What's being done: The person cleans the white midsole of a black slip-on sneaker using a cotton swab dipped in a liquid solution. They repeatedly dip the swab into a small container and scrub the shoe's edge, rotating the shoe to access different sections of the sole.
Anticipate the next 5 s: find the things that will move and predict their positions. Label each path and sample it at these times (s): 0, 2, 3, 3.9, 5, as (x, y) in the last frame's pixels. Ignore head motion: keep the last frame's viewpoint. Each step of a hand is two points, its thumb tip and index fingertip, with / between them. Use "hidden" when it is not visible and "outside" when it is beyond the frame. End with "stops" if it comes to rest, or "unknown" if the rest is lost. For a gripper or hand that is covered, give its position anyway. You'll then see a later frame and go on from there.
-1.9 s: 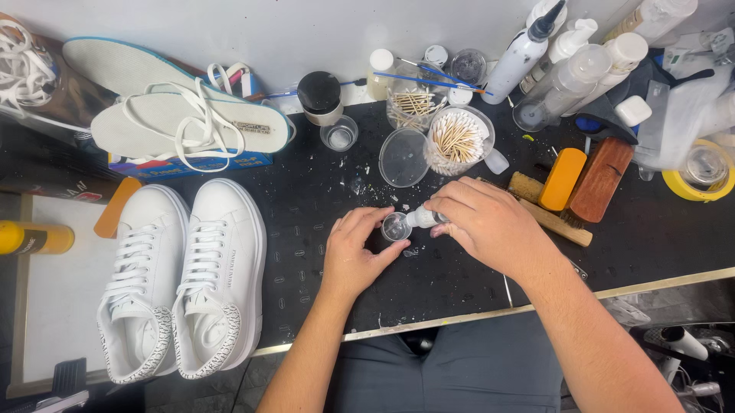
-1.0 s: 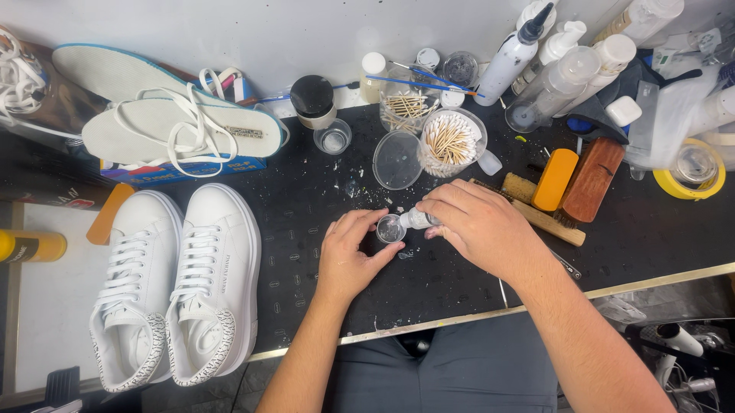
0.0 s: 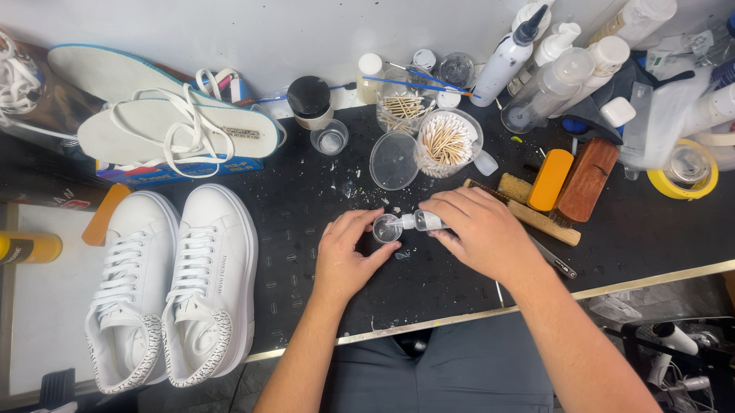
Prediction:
small clear spray bottle: (426, 220) (512, 140) stops
small clear plastic cup: (387, 228) (343, 216) stops
black slip-on sneaker: hidden hidden (343, 275) (316, 281) (313, 272)
left hand: (399, 248)/(382, 211) outside (300, 349)/(318, 304) (283, 233)/(262, 190) (283, 285)/(276, 233)
right hand: (431, 237)/(425, 206) (496, 226)/(507, 210) (364, 280)/(348, 246) (442, 187)/(441, 172) (429, 174)/(421, 169)

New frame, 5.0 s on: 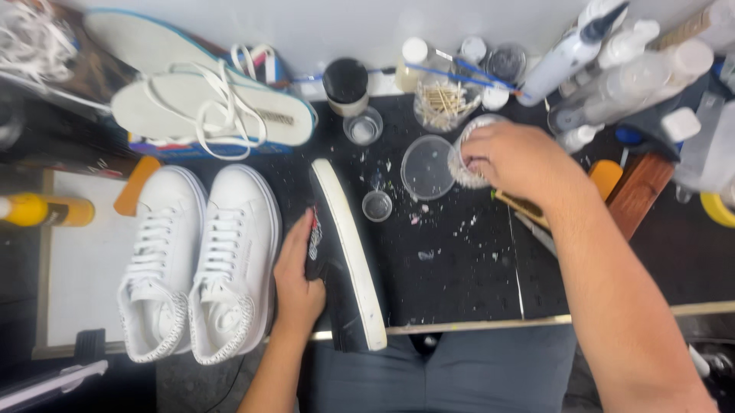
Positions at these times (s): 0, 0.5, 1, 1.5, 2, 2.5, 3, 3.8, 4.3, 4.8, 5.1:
wooden cotton swab: hidden (485, 132) (377, 205) (396, 198) (484, 273) (474, 284) (476, 274) (465, 272) (460, 278) (454, 282) (456, 282)
left hand: (312, 265)/(309, 213) (307, 266)/(304, 219) (317, 250)/(307, 224) (307, 298)/(314, 261) (417, 272)/(435, 265) (435, 285)/(455, 279) (438, 283)/(456, 277) (429, 278)/(447, 276) (424, 274)/(443, 277) (424, 277)/(443, 275) (421, 272)/(439, 281)
right hand: (476, 166)/(467, 159) (478, 140)/(476, 129) (389, 206)/(371, 195) (410, 208)/(406, 198) (500, 272)/(506, 261) (499, 273)/(506, 268) (493, 265)/(501, 262) (480, 262)/(488, 261) (476, 265)/(483, 263) stops

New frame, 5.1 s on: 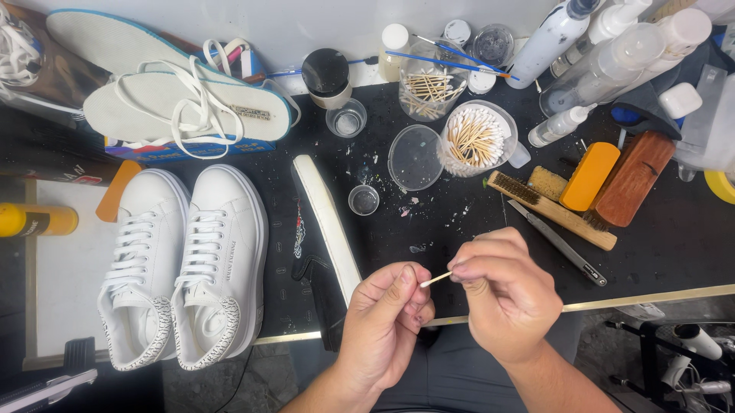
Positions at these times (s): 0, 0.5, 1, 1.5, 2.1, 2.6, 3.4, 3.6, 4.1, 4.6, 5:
wooden cotton swab: (438, 279) (427, 280) (415, 277) (419, 270) (404, 283) (388, 267) (358, 194) (366, 200) (388, 217) (412, 235) (416, 250)
left hand: (405, 269)/(423, 277) (400, 268)/(417, 280) (393, 262)/(405, 276) (377, 257)/(384, 287) (377, 259)/(394, 281) (397, 276)/(399, 260) (345, 201)/(353, 191) (356, 195)/(359, 191) (365, 197)/(362, 195) (405, 250)/(399, 241) (412, 269)/(407, 260)
right hand: (457, 260)/(462, 261) (439, 271)/(444, 265) (427, 266)/(429, 260) (436, 271)/(434, 260) (419, 284)/(418, 272) (459, 258)/(457, 247) (463, 231)/(470, 225) (455, 234)/(466, 224) (444, 235)/(463, 228) (420, 235)/(456, 220) (411, 237)/(458, 220)

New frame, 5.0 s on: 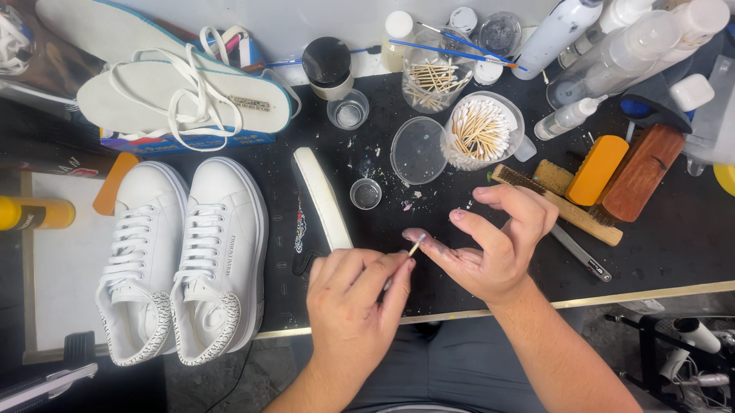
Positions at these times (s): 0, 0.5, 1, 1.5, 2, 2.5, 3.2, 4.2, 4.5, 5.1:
wooden cotton swab: (415, 247) (410, 247) (417, 250) (430, 259) (421, 254) (418, 244) (437, 256) (412, 246) (409, 243) (420, 247)
left hand: (410, 266)/(405, 256) (407, 265)/(402, 256) (414, 267)/(411, 260) (421, 270)/(417, 267) (419, 267)/(413, 267) (423, 266)/(412, 273) (432, 266)/(421, 272) (408, 254)/(401, 263) (399, 256)/(403, 260) (406, 261)/(415, 272)
right hand: (410, 232)/(459, 215) (411, 233)/(461, 219) (407, 230)/(447, 212) (405, 233)/(446, 218) (405, 243)/(430, 241) (407, 237)/(437, 257) (410, 239)/(437, 267) (419, 227)/(486, 265) (449, 254)/(442, 204) (445, 251)/(426, 243)

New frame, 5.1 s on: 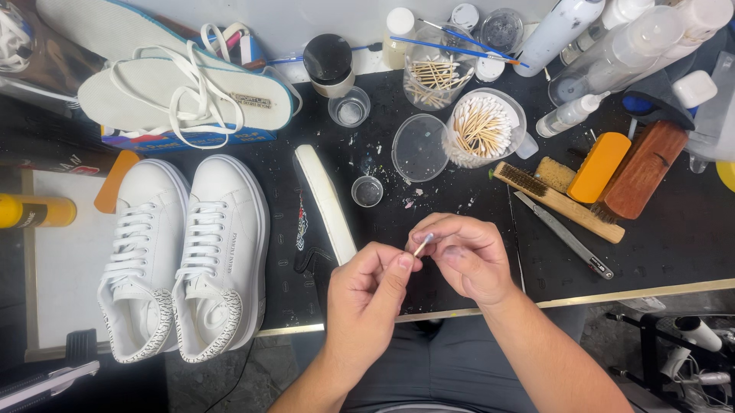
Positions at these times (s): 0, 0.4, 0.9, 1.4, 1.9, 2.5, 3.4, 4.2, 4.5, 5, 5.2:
wooden cotton swab: (421, 247) (432, 252) (434, 253) (385, 166) hidden hidden hidden hidden hidden hidden hidden
wooden cotton swab: hidden hidden hidden hidden hidden hidden (415, 183) (362, 201) (360, 264) (369, 267) (372, 262)
left hand: (407, 261)/(416, 271) (417, 266)/(420, 270) (420, 269)/(423, 274) (375, 181)/(371, 184) (436, 52)/(439, 40) (274, 265)/(280, 261) (338, 289)/(334, 259) (339, 293)/(326, 250) (344, 289)/(329, 248) stops
right hand: (445, 251)/(427, 242) (446, 247)/(429, 245) (443, 252)/(429, 248) (456, 228)/(449, 216) (498, 148)/(497, 134) (483, 153)/(490, 137) (420, 184)/(412, 172) (376, 206)/(372, 201) (378, 258)/(366, 254) (370, 272)/(364, 262) (371, 270)/(366, 261)

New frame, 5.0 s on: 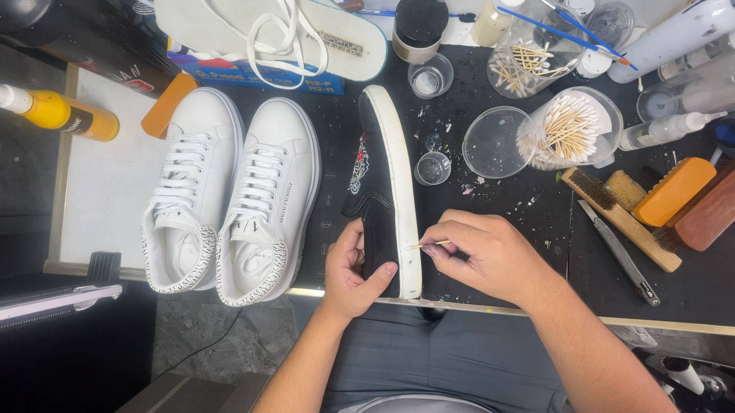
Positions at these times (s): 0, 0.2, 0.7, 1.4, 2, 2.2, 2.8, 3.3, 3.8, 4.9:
wooden cotton swab: (431, 244) (432, 240) (439, 221) (440, 217) (439, 250) (437, 263) (446, 178) (438, 173) (424, 254) (438, 252)
right hand: (430, 250)/(427, 238) (429, 249)/(427, 238) (429, 229)/(427, 220) (429, 222)/(425, 217) (431, 259)/(428, 250) (428, 268)/(426, 259) (446, 186)/(453, 178) (443, 190)/(449, 184) (431, 256)/(429, 249) (426, 261)/(431, 255)

